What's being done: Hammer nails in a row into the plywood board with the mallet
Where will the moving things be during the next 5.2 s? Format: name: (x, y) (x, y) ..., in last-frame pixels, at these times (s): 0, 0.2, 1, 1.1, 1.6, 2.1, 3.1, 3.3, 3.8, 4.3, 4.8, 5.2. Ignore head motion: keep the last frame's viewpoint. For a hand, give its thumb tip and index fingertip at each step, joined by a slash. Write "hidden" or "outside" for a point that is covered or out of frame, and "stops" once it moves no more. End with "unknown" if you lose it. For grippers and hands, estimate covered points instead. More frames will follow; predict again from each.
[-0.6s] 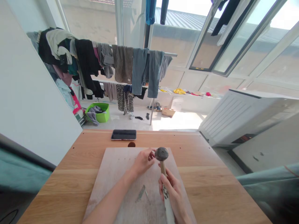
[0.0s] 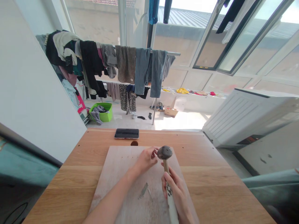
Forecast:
rubber mallet: (167, 173) (171, 173) (178, 189) (178, 191) (179, 190) (174, 183) (161, 168) (161, 169) (163, 173) (169, 185) stops
steel nail: (150, 194) (150, 194) (150, 169) (150, 166) (150, 156) stops
left hand: (156, 159)/(161, 153) (156, 164)/(158, 155) (157, 200)/(155, 202) (156, 192)/(156, 196) (150, 157)/(152, 158) (149, 158)/(151, 158) (147, 159)/(154, 152) (147, 159)/(153, 153) (143, 180)/(145, 178) (146, 193)/(151, 193) (142, 153)/(144, 153) (139, 156)/(144, 154)
right hand: (164, 171)/(160, 167) (169, 172)/(166, 170) (177, 195)/(170, 190) (176, 199)/(173, 192) (176, 204)/(173, 192) (169, 186)/(171, 192) (159, 169)/(157, 166) (158, 173)/(157, 167) (161, 179)/(159, 173) (167, 197)/(165, 190) (167, 197)/(165, 188) (171, 197)/(166, 189)

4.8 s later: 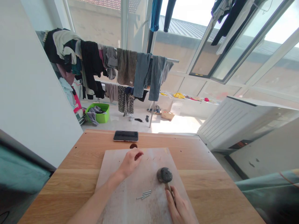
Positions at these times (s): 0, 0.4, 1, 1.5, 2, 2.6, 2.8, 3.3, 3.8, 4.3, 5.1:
rubber mallet: (169, 189) (170, 189) (169, 189) (157, 171) (151, 169) (150, 169) (149, 169) (164, 184) (164, 185) (165, 185) (162, 184)
left hand: (142, 156)/(144, 156) (139, 159)/(144, 157) (141, 160)/(145, 157) (142, 160)/(145, 156) (141, 161)/(146, 154) (140, 161)/(146, 155) (139, 161)/(146, 157) (145, 186)/(146, 181) (147, 195)/(149, 194) (132, 160)/(135, 161) (135, 159)/(135, 160)
right hand: (166, 201)/(164, 192) (170, 201)/(165, 193) (168, 195)/(165, 192) (154, 170)/(151, 172) (149, 169)/(148, 169) (150, 170)/(149, 168) (148, 170)/(148, 170) (162, 186)/(159, 188) (164, 187)/(159, 187) (164, 185)/(159, 187) (159, 184)/(157, 187)

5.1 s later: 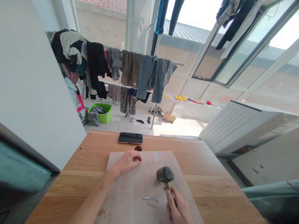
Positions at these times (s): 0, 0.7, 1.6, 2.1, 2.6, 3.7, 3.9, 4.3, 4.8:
rubber mallet: (169, 189) (149, 172) (150, 173) (150, 175) (170, 188) (169, 188) (169, 188) (160, 181) (144, 173)
left hand: (140, 163)/(141, 163) (138, 163)/(140, 165) (138, 164)/(139, 165) (138, 164)/(140, 163) (147, 196)/(149, 190) (131, 164)/(133, 166) (132, 164)/(135, 167) stops
right hand: (166, 189)/(163, 192) (147, 172)/(145, 174) (148, 173)/(146, 175) (149, 175)/(146, 178) (168, 189)/(164, 190) (168, 190)/(163, 190) (167, 190)/(163, 190) (157, 181)/(153, 182) (142, 174)/(139, 177)

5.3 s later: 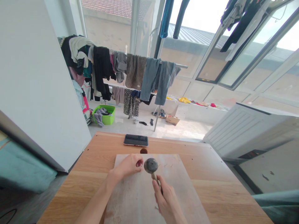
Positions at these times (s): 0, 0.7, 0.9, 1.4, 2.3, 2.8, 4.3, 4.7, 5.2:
rubber mallet: (155, 179) (175, 194) (176, 194) (177, 195) (179, 196) (161, 188) (173, 199) stops
steel nail: hidden hidden hidden hidden (162, 217) hidden hidden hidden (133, 166)
left hand: (139, 169)/(141, 168) (165, 211)/(166, 204) (162, 208)/(161, 205) (162, 219)/(169, 210) (136, 166)/(138, 168) (136, 166)/(139, 164) unknown
right hand: (153, 179)/(150, 182) (175, 195)/(168, 194) (174, 195)/(169, 194) (175, 193)/(170, 194) (178, 194)/(173, 192) (161, 186)/(156, 185) (172, 198)/(167, 195) stops

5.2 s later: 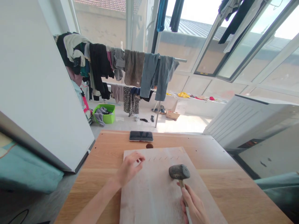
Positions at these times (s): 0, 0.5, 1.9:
rubber mallet: (183, 187) (175, 184) (148, 176)
left hand: (142, 163)/(145, 164) (139, 160)/(141, 161) (137, 161)/(140, 160)
right hand: (182, 186)/(175, 184) (175, 183)/(168, 181) (147, 176)/(142, 167)

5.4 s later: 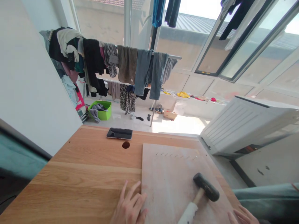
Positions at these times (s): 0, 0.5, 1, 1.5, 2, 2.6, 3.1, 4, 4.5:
plywood board: (178, 181) (141, 178) (120, 180) stops
left hand: (145, 208)/(148, 198) (99, 204)/(103, 199) (71, 204)/(77, 198) (71, 202)/(77, 197) stops

